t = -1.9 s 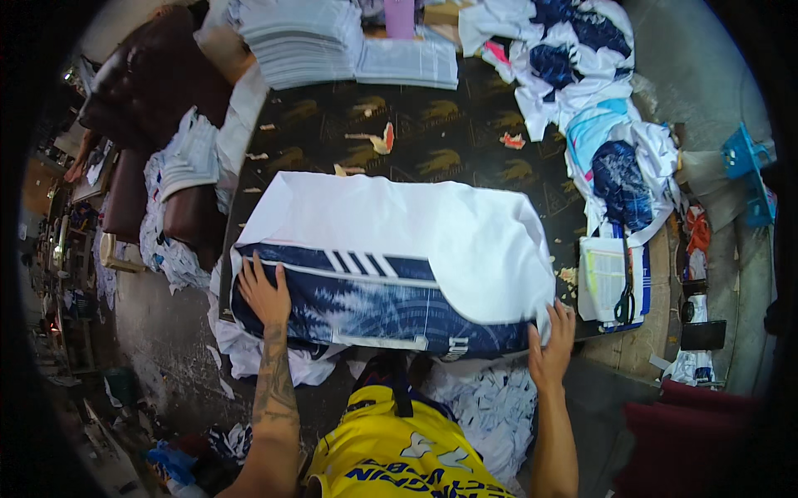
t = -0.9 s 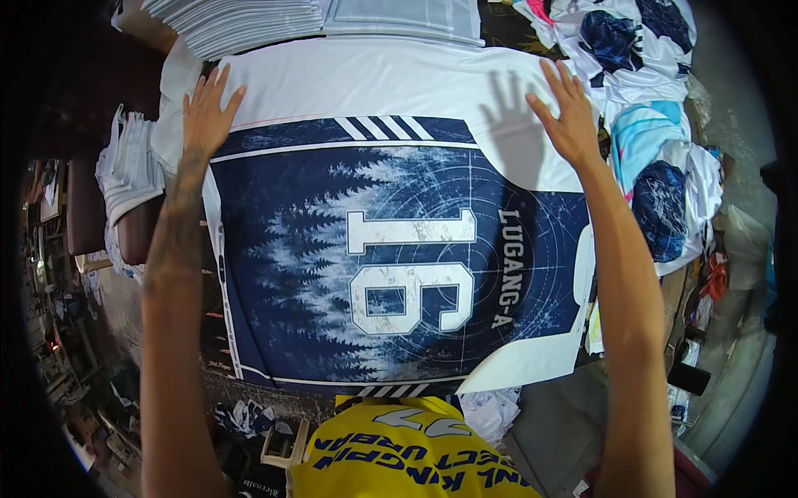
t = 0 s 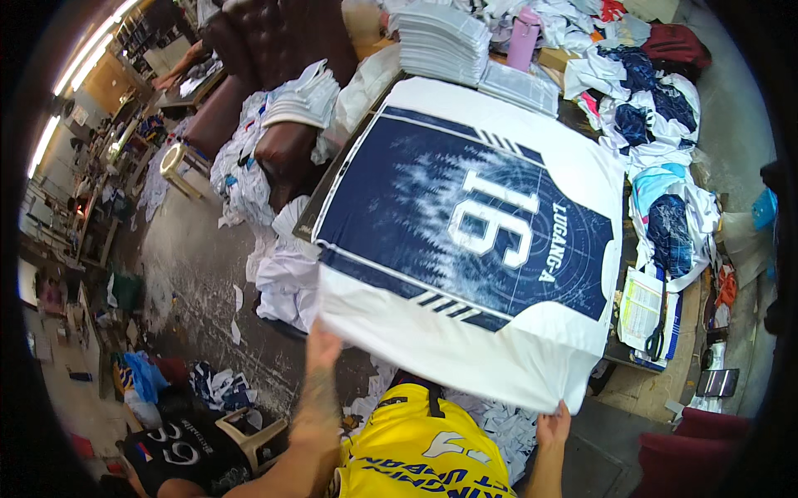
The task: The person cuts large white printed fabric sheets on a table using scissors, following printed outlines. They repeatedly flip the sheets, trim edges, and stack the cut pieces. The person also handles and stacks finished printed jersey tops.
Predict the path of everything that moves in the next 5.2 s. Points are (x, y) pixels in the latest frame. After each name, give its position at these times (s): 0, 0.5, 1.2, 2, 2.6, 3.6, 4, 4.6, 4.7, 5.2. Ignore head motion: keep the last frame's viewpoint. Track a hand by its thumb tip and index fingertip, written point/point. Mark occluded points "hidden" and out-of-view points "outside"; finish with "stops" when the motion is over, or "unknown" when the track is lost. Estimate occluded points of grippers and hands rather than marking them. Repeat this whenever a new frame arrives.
white fabric sheet with navy number 16 jersey print: (468, 230) (488, 248) (479, 244) (505, 220) (481, 230) (478, 231) (493, 229) (505, 229) stops
white fabric sheet with navy jersey print and blue lettering: (633, 124) (633, 124) (633, 124) (633, 124) (633, 124) (633, 124) (633, 124) (633, 124) (633, 127) (686, 103)
left hand: (322, 313)/(333, 304) (326, 161)/(325, 167) (380, 120)/(365, 121) (556, 241)/(560, 219) (334, 233)/(315, 210) (390, 157)/(385, 130) (467, 275)/(478, 256) (441, 135)/(428, 126) (429, 140)/(416, 131) (455, 55)/(441, 41)
right hand: (565, 400)/(560, 392) (662, 288)/(664, 280) (617, 216)/(617, 226) (597, 323)/(606, 328) (605, 327)/(608, 334) (585, 319)/(595, 314) (600, 339)/(608, 345) (652, 144)/(661, 139) (653, 141)/(663, 136) unknown

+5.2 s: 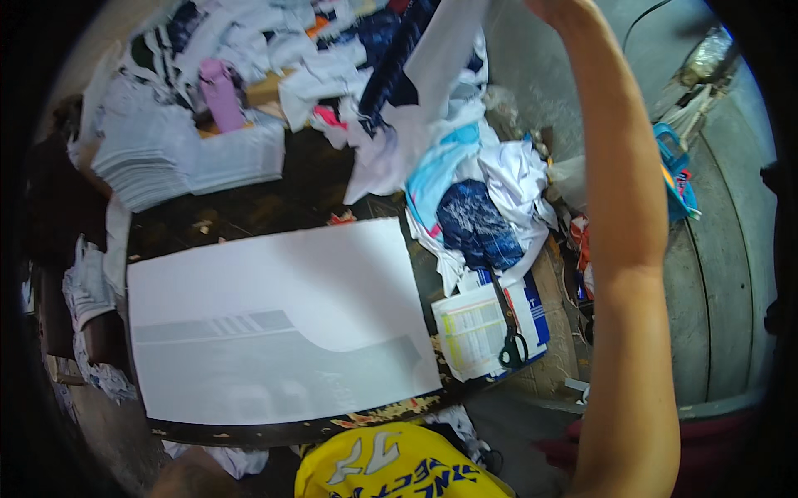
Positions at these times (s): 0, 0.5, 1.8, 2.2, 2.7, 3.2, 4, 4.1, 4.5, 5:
white fabric sheet with navy jersey print and blue lettering: (411, 81) hidden (244, 351) (257, 349) (257, 359) (289, 337) (265, 376) (271, 356) (274, 343) (272, 339)

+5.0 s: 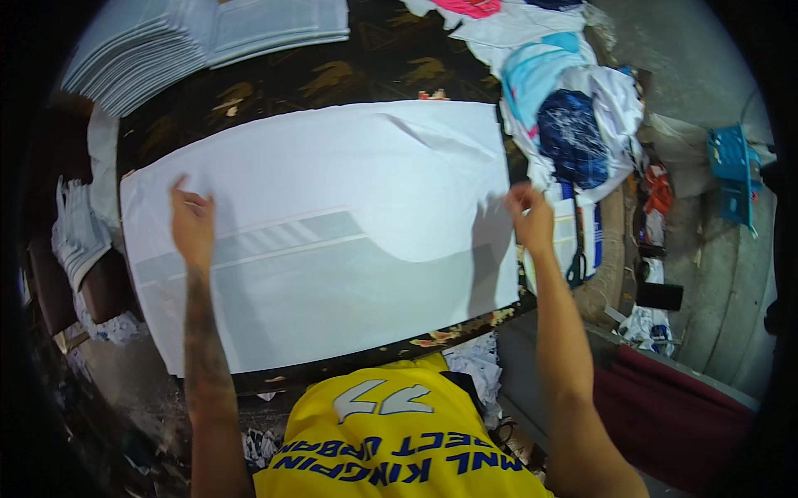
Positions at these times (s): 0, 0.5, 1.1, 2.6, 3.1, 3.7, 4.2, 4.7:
white fabric sheet with navy jersey print and blue lettering: (324, 243) (338, 233) (287, 244) (390, 237) (374, 225) (360, 236) (356, 233) (390, 233)
left hand: (214, 198)/(194, 179) (448, 304)/(456, 277) (172, 359)/(170, 362) (463, 166)/(473, 161) (476, 235)/(483, 215) (322, 352)/(325, 345) (409, 305)/(407, 285) (466, 176)/(473, 167)
right hand: (504, 202)/(513, 200) (493, 296)/(502, 294) (519, 277)/(527, 280) (514, 313)/(515, 317) (498, 299)/(507, 304) (503, 292)/(512, 278) (498, 294)/(507, 281) (504, 303)/(508, 293)

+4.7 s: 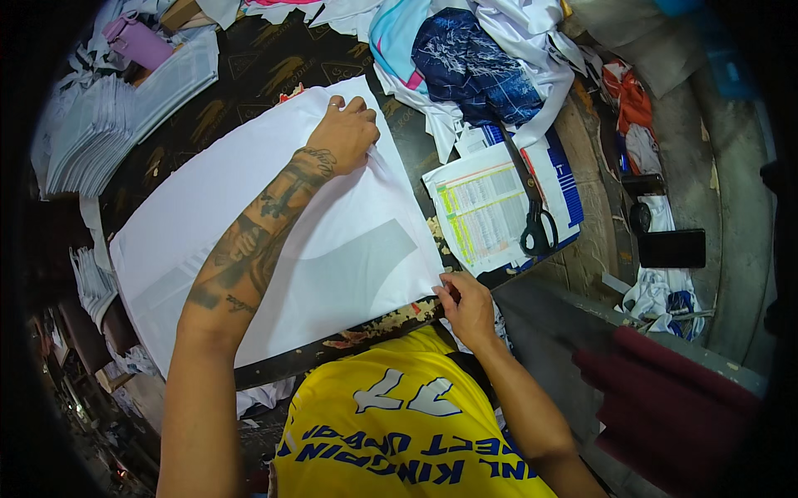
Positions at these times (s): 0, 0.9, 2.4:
white fabric sheet with navy jersey print and blue lettering: (293, 237) (231, 262) (247, 264)
left hand: (357, 158)/(365, 145) (166, 347)/(151, 347) (217, 335)/(212, 328)
right hand: (438, 291)/(442, 279) (326, 233)/(314, 214) (496, 235)/(516, 217)

